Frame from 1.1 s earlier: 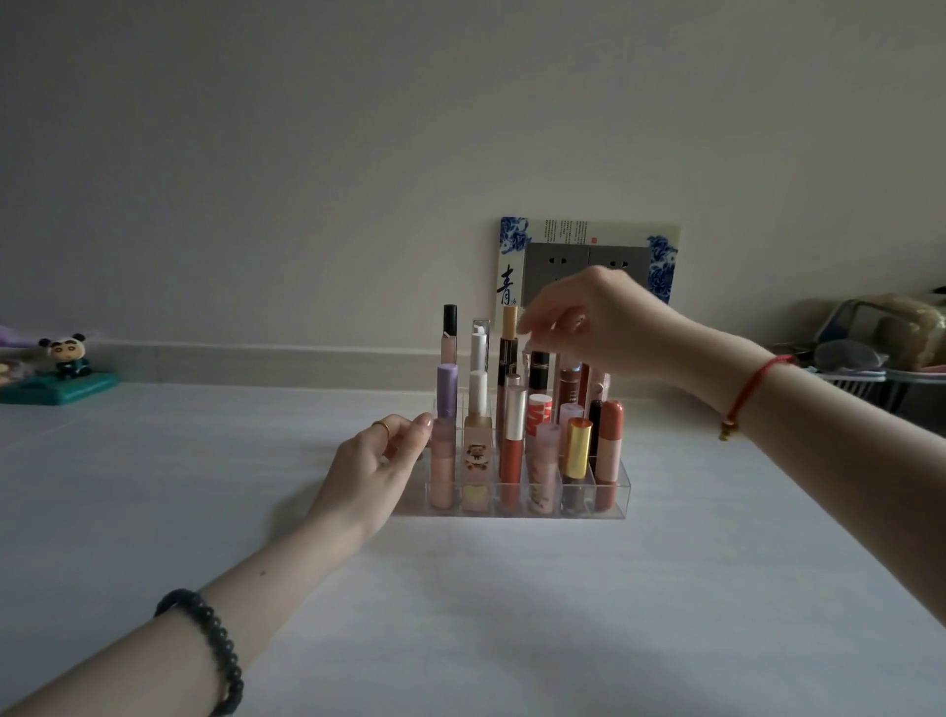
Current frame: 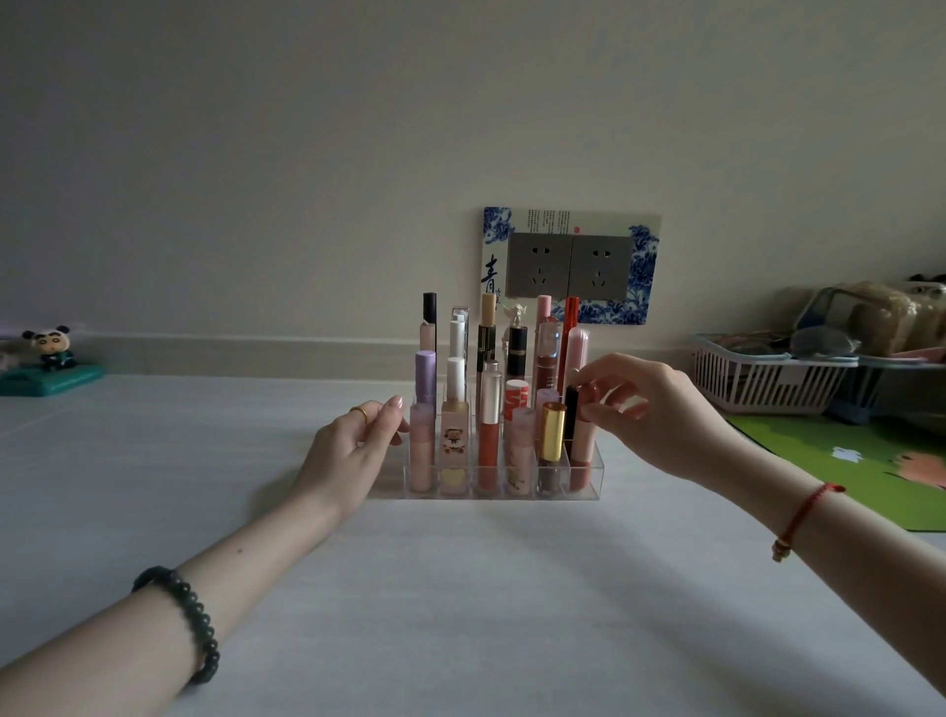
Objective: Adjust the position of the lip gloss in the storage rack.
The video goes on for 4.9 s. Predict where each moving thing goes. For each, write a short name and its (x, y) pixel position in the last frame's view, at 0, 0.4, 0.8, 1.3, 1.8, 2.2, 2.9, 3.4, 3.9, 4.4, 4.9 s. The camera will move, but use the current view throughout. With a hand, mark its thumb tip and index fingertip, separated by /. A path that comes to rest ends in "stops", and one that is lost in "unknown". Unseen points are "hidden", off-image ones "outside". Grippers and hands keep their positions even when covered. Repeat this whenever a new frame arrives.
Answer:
left hand: (393, 401)/(405, 438) (393, 399)/(405, 436) (392, 398)/(406, 436) (392, 398)/(407, 437) (391, 398)/(405, 437) (391, 397)/(406, 436) (390, 397)/(407, 437) (390, 397)/(407, 437) (389, 399)/(406, 437) (378, 392)/(400, 436) (373, 389)/(402, 433)
right hand: (584, 406)/(568, 382) (545, 387)/(535, 366) (556, 380)/(537, 379) (582, 395)/(570, 382) (580, 396)/(571, 383) (540, 407)/(545, 390) (528, 408)/(539, 393) (494, 417)/(516, 403) (512, 372)/(526, 369) (569, 310)/(567, 307) (560, 339)/(556, 336)

